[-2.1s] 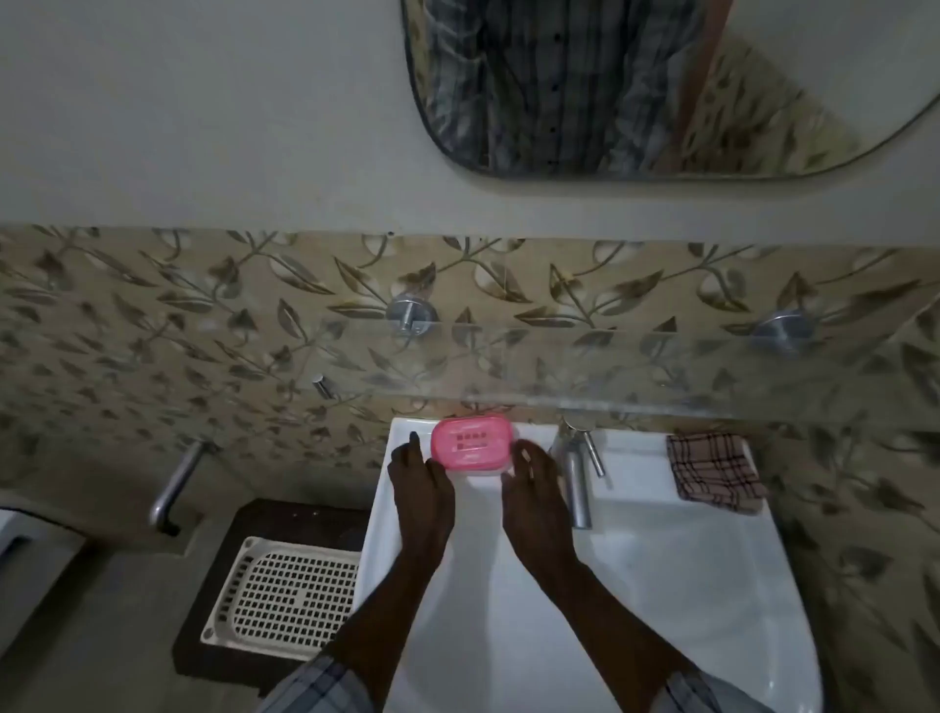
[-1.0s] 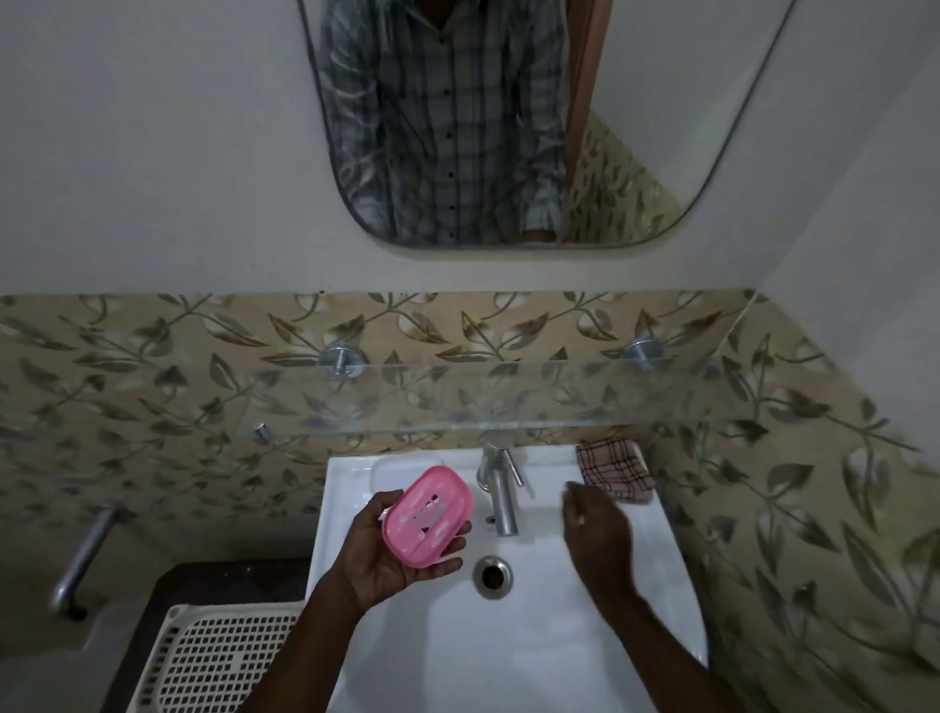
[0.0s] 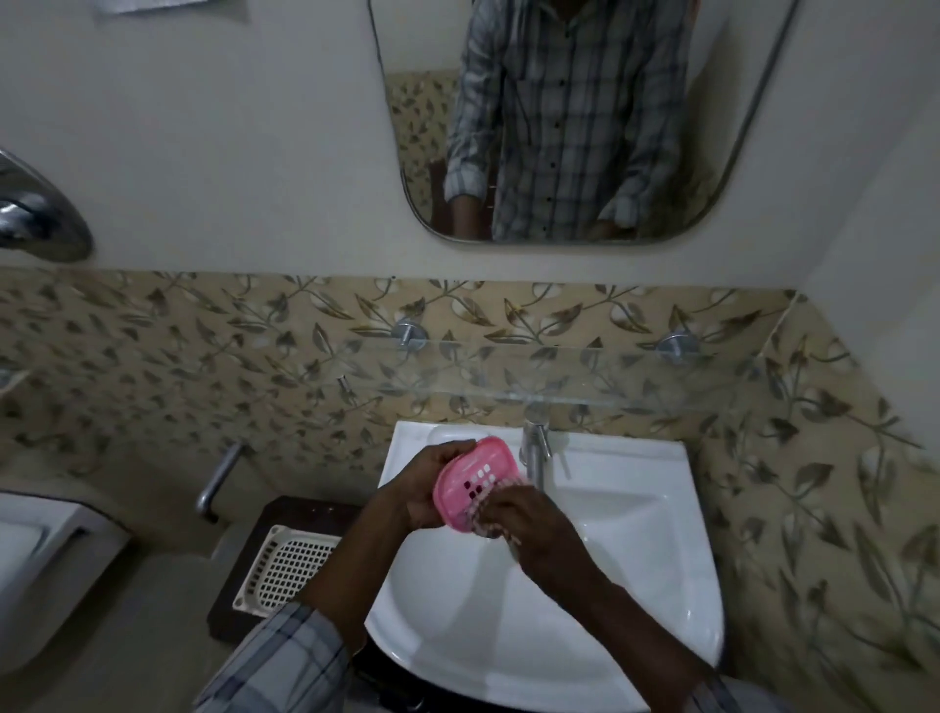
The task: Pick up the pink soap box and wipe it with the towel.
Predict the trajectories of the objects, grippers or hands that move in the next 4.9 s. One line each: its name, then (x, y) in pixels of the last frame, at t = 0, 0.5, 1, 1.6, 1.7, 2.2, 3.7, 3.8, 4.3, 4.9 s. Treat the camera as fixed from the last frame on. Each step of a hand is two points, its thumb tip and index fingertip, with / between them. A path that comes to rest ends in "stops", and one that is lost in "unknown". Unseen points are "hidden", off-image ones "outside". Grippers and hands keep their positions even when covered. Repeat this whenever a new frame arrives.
pink soap box: (474, 482) (458, 486) (478, 484) (476, 512) (476, 504) (487, 493) (477, 465) (478, 471) (485, 477) (469, 483)
pink plaid towel: (496, 515) (495, 477) (491, 506) (494, 479) (497, 474) (499, 484) (496, 481) (519, 457) (535, 469) (514, 473)
left hand: (478, 447)/(494, 469) (461, 454)/(486, 475) (471, 453)/(501, 475) (492, 468)/(517, 488) (490, 466)/(515, 485) (498, 453)/(527, 473) (479, 436)/(514, 455) (479, 436)/(511, 454) (482, 440)/(512, 459) (477, 448)/(514, 457)
right hand: (499, 525)/(477, 517) (508, 495)/(482, 491) (504, 519)/(475, 500) (502, 475)/(486, 473) (513, 490)/(488, 478) (510, 498)/(486, 474) (533, 493)/(487, 467) (538, 487)/(503, 462) (538, 482)/(510, 475) (515, 465)/(527, 437)

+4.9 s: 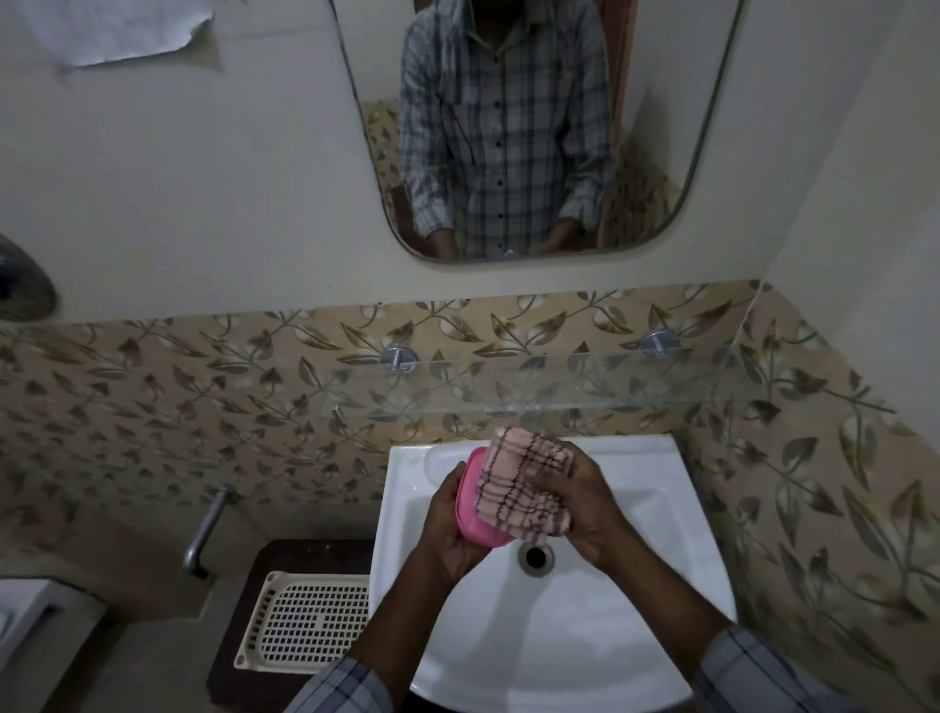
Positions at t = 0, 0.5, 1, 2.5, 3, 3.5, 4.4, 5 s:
pink soap box: (479, 500) (470, 495) (475, 510) (487, 493) (491, 504) (474, 490) (471, 465) (472, 479)
pink plaid towel: (524, 484) (503, 492) (559, 472) (497, 508) (507, 475) (508, 474) (504, 506) (509, 497)
left hand: (484, 463)/(520, 468) (468, 464)/(517, 477) (464, 471)/(505, 496) (480, 460)/(521, 478) (491, 459)/(522, 472) (469, 452)/(507, 467) (457, 430)/(485, 444) (457, 444)/(489, 459)
right hand: (524, 476)/(531, 447) (517, 550)/(500, 482) (555, 466)/(554, 455) (519, 516)/(485, 491) (531, 481)/(497, 463) (519, 479)/(504, 466) (517, 512)/(493, 494) (521, 511)/(502, 494)

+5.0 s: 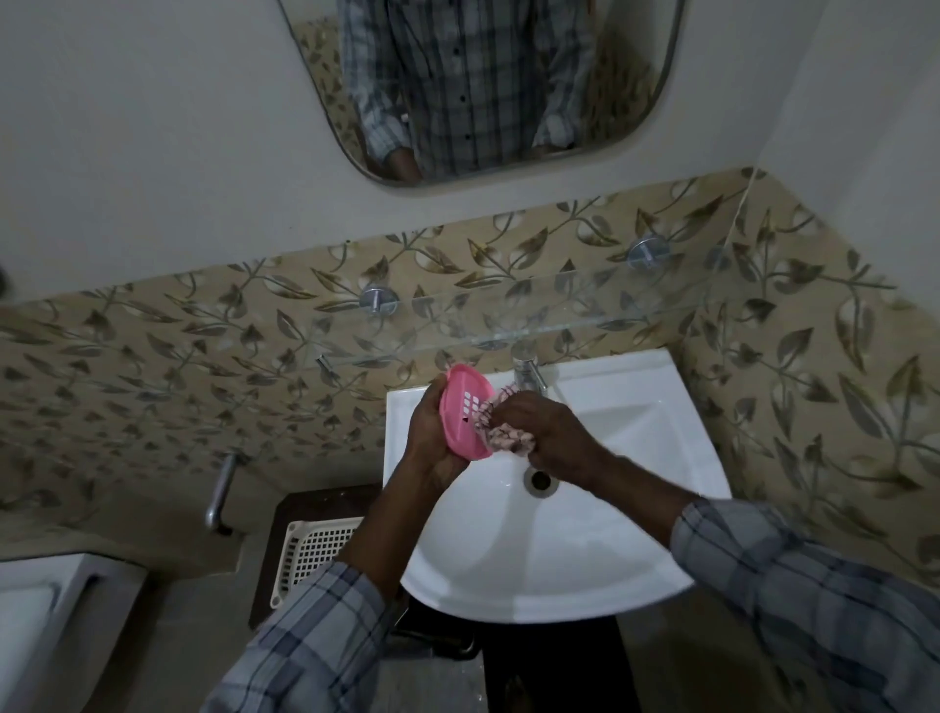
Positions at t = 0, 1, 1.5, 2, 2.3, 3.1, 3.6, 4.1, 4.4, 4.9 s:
pink soap box: (467, 412) (463, 401) (466, 421) (456, 415) (455, 433) (454, 422) (448, 419) (459, 424) (462, 435) (439, 421)
pink plaid towel: (504, 423) (497, 416) (484, 389) (477, 445) (491, 432) (476, 411) (479, 427) (478, 403) (497, 436) (488, 431)
left hand: (447, 379)/(482, 391) (475, 407)/(452, 371) (435, 398)/(490, 423) (449, 374)/(491, 407) (455, 389)/(495, 411) (448, 386)/(482, 396) (433, 381)/(468, 393) (447, 389)/(479, 393) (448, 397)/(485, 412) (419, 393)/(451, 397)
right hand: (517, 435)/(497, 422) (469, 381)/(474, 395) (477, 431)/(482, 400) (489, 451)/(465, 427) (497, 418)/(481, 422) (475, 416)/(466, 413) (500, 436)/(476, 419) (473, 407)/(468, 404) (505, 438)/(485, 434) (485, 429)/(472, 412)

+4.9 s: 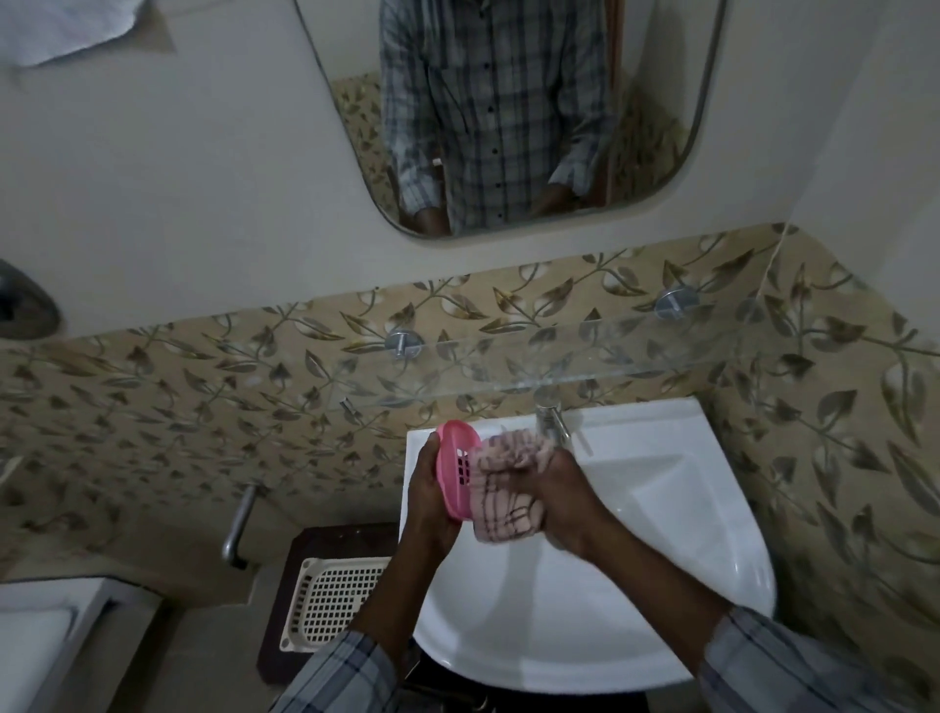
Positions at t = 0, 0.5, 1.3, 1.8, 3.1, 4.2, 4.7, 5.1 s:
pink soap box: (458, 469) (468, 484) (462, 499) (466, 489) (492, 496) (484, 476) (478, 460) (474, 457)
pink plaid towel: (508, 484) (521, 456) (496, 486) (501, 481) (511, 508) (490, 475) (480, 518) (492, 494)
left hand: (439, 440)/(471, 445) (439, 457)/(480, 462) (487, 473)/(513, 465) (458, 449)/(500, 455) (485, 454)/(526, 469) (470, 443)/(499, 455) (468, 435)/(499, 458) (450, 434)/(487, 438)
right hand: (505, 482)/(492, 463) (519, 441)/(516, 432) (524, 460)/(518, 439) (512, 488)/(506, 479) (515, 514)/(486, 490) (502, 489)/(478, 450) (506, 529)/(462, 500) (519, 516)/(483, 482)

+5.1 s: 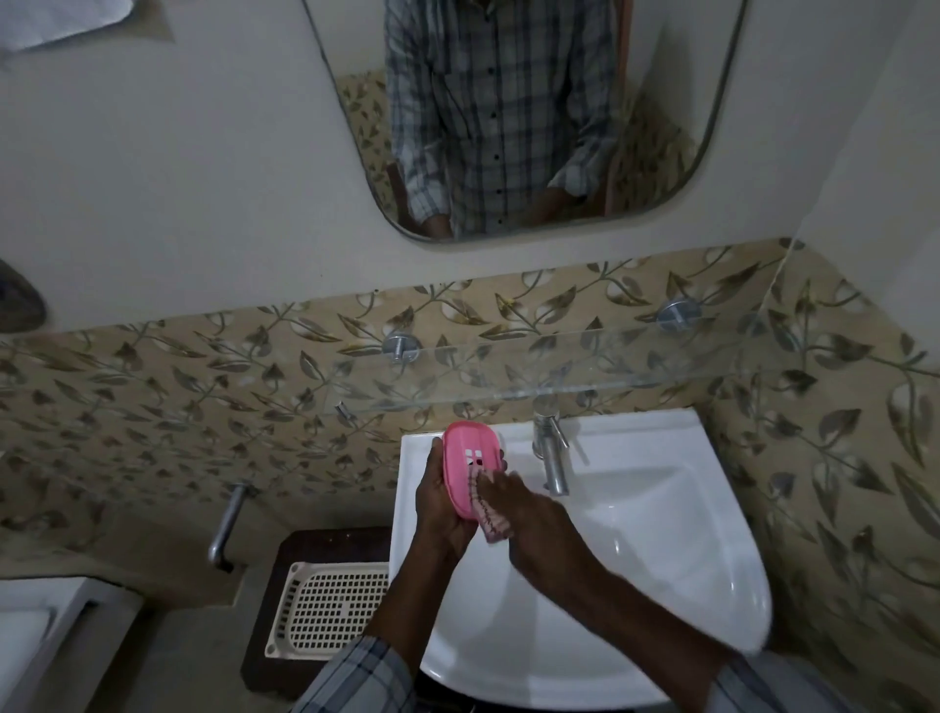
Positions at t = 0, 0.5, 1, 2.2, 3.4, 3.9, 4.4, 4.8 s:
pink soap box: (472, 466) (502, 469) (464, 472) (478, 498) (483, 478) (479, 486) (466, 468) (463, 478)
pink plaid towel: (489, 504) (538, 516) (537, 492) (515, 503) (505, 530) (513, 477) (507, 501) (508, 499)
left hand: (447, 441)/(485, 445) (461, 443)/(472, 431) (448, 437)/(473, 448) (473, 456)/(503, 476) (461, 445)/(486, 452) (454, 446)/(490, 458) (452, 445)/(465, 437) (419, 439)/(477, 444)
right hand: (516, 528)/(480, 492) (522, 504)/(531, 471) (535, 495)/(531, 464) (506, 507)/(499, 513) (524, 529)/(493, 515) (518, 495)/(497, 494) (483, 492)/(484, 485) (496, 518)/(497, 485)

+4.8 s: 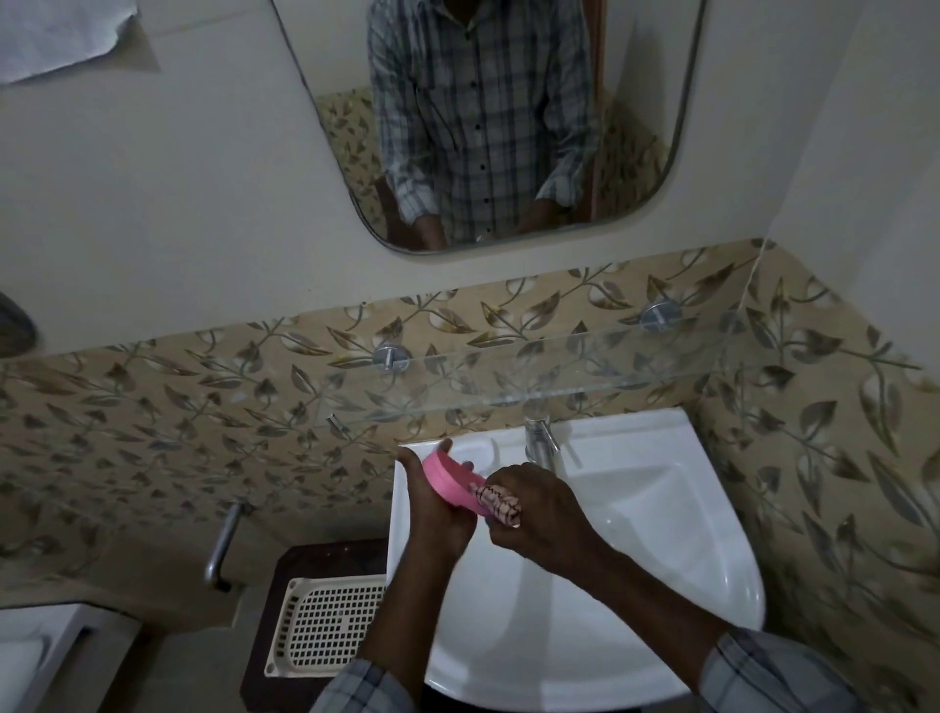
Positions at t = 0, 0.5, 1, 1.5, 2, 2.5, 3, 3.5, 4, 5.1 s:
pink soap box: (455, 484) (481, 494) (476, 496) (470, 472) (474, 477) (483, 488) (468, 464) (468, 489) (486, 492) (487, 514)
pink plaid towel: (499, 503) (496, 538) (513, 515) (482, 507) (491, 509) (520, 467) (503, 478) (495, 496) (486, 528) (514, 487)
left hand: (411, 447)/(469, 450) (473, 472)/(516, 481) (464, 470)/(497, 468) (463, 458)/(493, 459) (469, 463)/(496, 462) (473, 463)/(502, 462) (470, 457)/(463, 422) (426, 460)/(484, 473) (465, 465)/(505, 466) (467, 484)/(492, 484)
right hand: (488, 522)/(489, 489) (516, 534)/(483, 517) (536, 512)/(497, 500) (488, 502)/(469, 487) (489, 486)/(482, 488) (515, 471)/(507, 476) (484, 457)/(480, 447) (480, 520)/(497, 491) (513, 539)/(475, 509) (517, 507)/(501, 479)

